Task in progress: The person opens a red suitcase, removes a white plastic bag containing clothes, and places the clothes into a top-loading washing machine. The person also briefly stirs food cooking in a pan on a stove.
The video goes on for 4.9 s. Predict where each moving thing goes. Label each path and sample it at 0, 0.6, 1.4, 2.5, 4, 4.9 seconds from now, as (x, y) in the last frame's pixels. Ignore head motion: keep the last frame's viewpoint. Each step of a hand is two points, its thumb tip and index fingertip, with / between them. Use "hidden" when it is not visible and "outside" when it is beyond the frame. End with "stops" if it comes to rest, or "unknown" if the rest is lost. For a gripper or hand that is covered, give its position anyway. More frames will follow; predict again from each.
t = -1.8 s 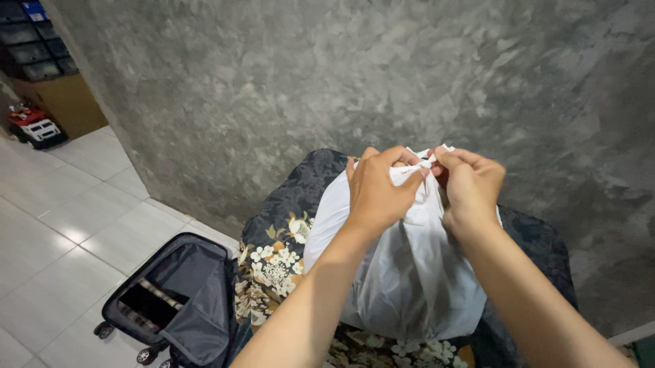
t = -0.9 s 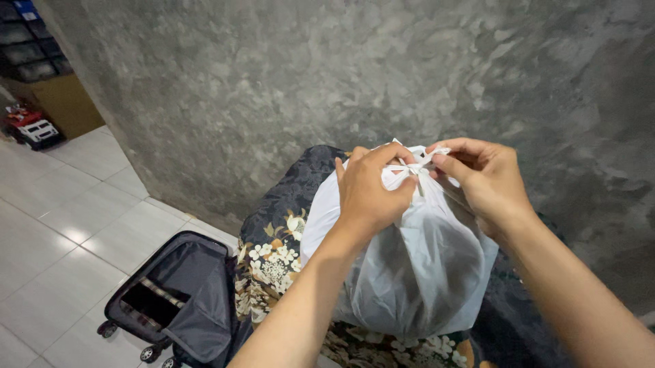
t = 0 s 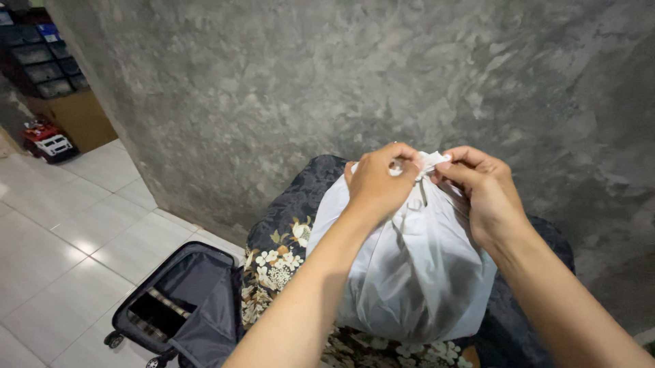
left hand: (422, 163)/(418, 164) (418, 165)/(417, 166) (414, 175)/(411, 178) (408, 188)/(406, 181) (407, 177)/(410, 181) (410, 174)/(419, 173)
right hand: (440, 165)/(439, 163) (441, 164)/(440, 164) (433, 176)/(434, 161) (427, 175)/(428, 169) (424, 161)/(424, 166) (421, 186)/(452, 159)

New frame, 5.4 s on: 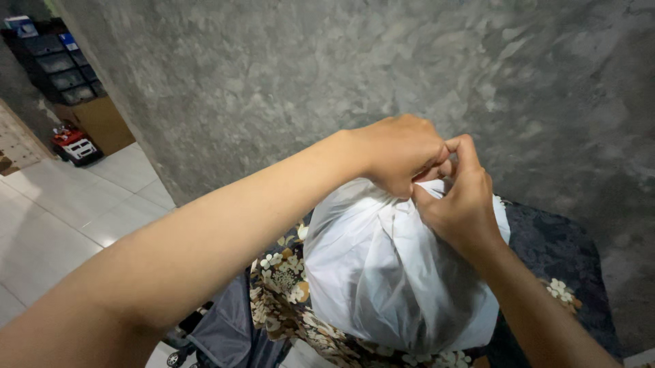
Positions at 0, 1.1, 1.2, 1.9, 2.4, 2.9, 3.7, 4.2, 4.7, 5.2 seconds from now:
white plastic bag: (401, 268) (417, 261) (416, 259) (412, 261) (411, 262) (419, 258) (414, 262) stops
left hand: (403, 183)/(407, 175) (412, 201)/(409, 193) (421, 202)/(410, 198) (414, 185)/(419, 177) (422, 180)/(419, 178) (426, 181)/(422, 177) (418, 179)/(423, 176) (409, 170)/(410, 171) (418, 170)/(410, 172) (411, 166)/(411, 171)
right hand: (411, 181)/(437, 157) (426, 187)/(438, 182) (427, 184)/(438, 180) (437, 175)/(439, 170) (433, 179)/(435, 168) (436, 174)/(435, 168) (428, 187)/(436, 181) (427, 182)/(430, 174) (419, 185)/(427, 182) (418, 189)/(423, 183)

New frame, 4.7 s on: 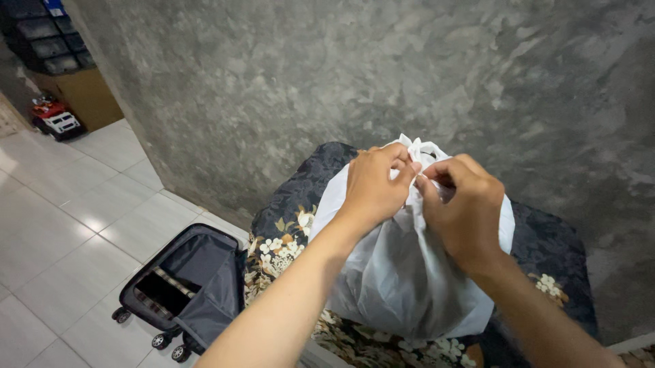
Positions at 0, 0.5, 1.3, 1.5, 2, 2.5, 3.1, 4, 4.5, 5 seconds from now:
white plastic bag: (409, 254) (410, 254) (415, 251) (416, 254) (416, 253) (417, 250) (412, 256) (406, 246) (403, 240) (402, 242)
left hand: (418, 164)/(410, 166) (411, 160)/(410, 165) (417, 155)/(414, 161) (422, 162)/(414, 172) (419, 170)/(420, 165) (413, 176)/(412, 170) (428, 180)/(431, 171) (412, 153)/(415, 149) (403, 163)/(406, 154) (408, 168)/(399, 157)
right hand: (419, 179)/(428, 176) (419, 184)/(424, 177) (425, 170)/(427, 157) (435, 157)/(434, 158) (441, 150)/(441, 153) (434, 152)/(437, 153) (421, 179)/(424, 165) (414, 175)/(423, 165) (411, 172)/(420, 161) (417, 173)/(424, 166)

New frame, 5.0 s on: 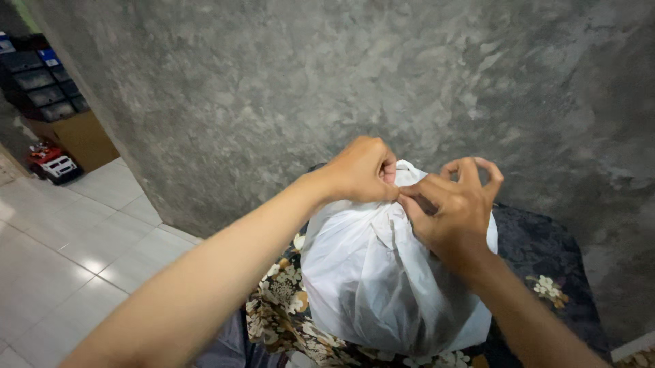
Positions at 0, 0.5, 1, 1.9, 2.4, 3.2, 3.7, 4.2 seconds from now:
white plastic bag: (394, 270) (397, 269) (394, 263) (400, 269) (404, 271) (406, 262) (404, 268) (409, 269)
left hand: (393, 194)/(383, 184) (394, 192)/(380, 182) (389, 183)/(376, 176) (387, 188)/(393, 181) (405, 192)/(400, 189) (380, 157)/(381, 153) (397, 184)/(390, 181) (398, 175)/(395, 171)
right hand: (401, 199)/(407, 192) (404, 196)/(408, 189) (390, 201)/(396, 182) (406, 202)/(415, 193) (408, 201)/(416, 194) (415, 211)/(421, 202) (415, 199)/(416, 192) (412, 190)/(418, 185)

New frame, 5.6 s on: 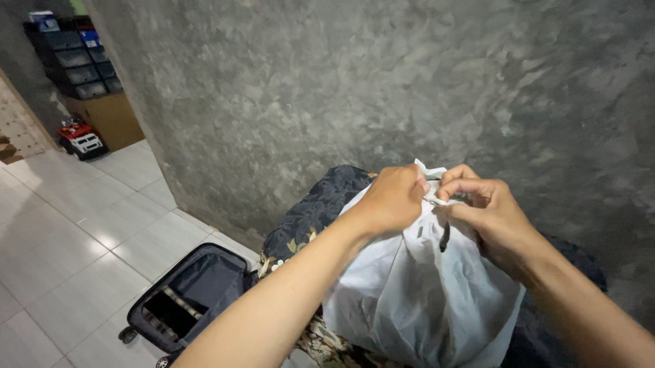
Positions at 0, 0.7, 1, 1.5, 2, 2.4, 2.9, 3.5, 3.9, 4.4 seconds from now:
white plastic bag: (422, 280) (425, 276) (423, 270) (430, 278) (428, 277) (423, 269) (405, 250) (345, 237) (198, 283) (165, 322)
dark floral cloth cover: (542, 332) (542, 332) (542, 332) (542, 332) (542, 332) (542, 332) (542, 332) (542, 332) (404, 252) (382, 240)
white garment: hidden hidden hidden hidden hidden (387, 188) (387, 188) (329, 171) (174, 227) (143, 278)
left hand: (423, 183)/(419, 187) (420, 184)/(419, 184) (429, 185)/(425, 179) (432, 197)/(428, 181) (420, 192)/(418, 180) (361, 158)/(377, 149) (322, 181)/(330, 179) (315, 80)/(314, 57) (146, 179)/(144, 158) (104, 240)/(103, 232)
right hand: (439, 211)/(438, 208) (434, 212)/(435, 209) (452, 200)/(452, 192) (466, 176)/(472, 173) (462, 172)/(457, 151) (481, 184)/(485, 178) (468, 184)/(486, 153) (436, 191)/(433, 180) (344, 270)/(341, 240) (357, 236)/(356, 234)

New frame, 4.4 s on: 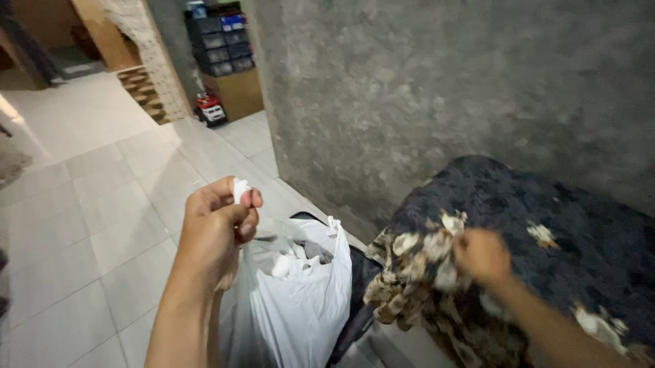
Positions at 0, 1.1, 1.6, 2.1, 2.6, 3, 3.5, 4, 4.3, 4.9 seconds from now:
white plastic bag: (292, 302) (364, 323) (354, 301) (356, 312) (374, 293) (390, 217) (385, 221) (372, 222) (370, 225) (359, 226)
dark floral cloth cover: (512, 261) (581, 225) stops
light blue washing machine lid: hidden (474, 245) (506, 249) (571, 303) (621, 345) outside outside stops
white garment: (287, 258) (363, 269) (353, 252) (357, 264) (396, 244) (437, 158) (414, 175) (380, 162) (502, 57) (406, 292)
left hand: (246, 211)/(249, 204) (307, 207)/(316, 207) (304, 197)/(310, 203) (307, 194)/(313, 192) (317, 166)/(338, 140) (349, 51)/(376, 23) (374, 138)/(400, 104) (353, 169)/(346, 117) (354, 183)/(355, 138) (354, 167)/(372, 124)
right hand: (461, 245)/(458, 242) (437, 320)/(446, 284) (489, 261)/(484, 224) unknown

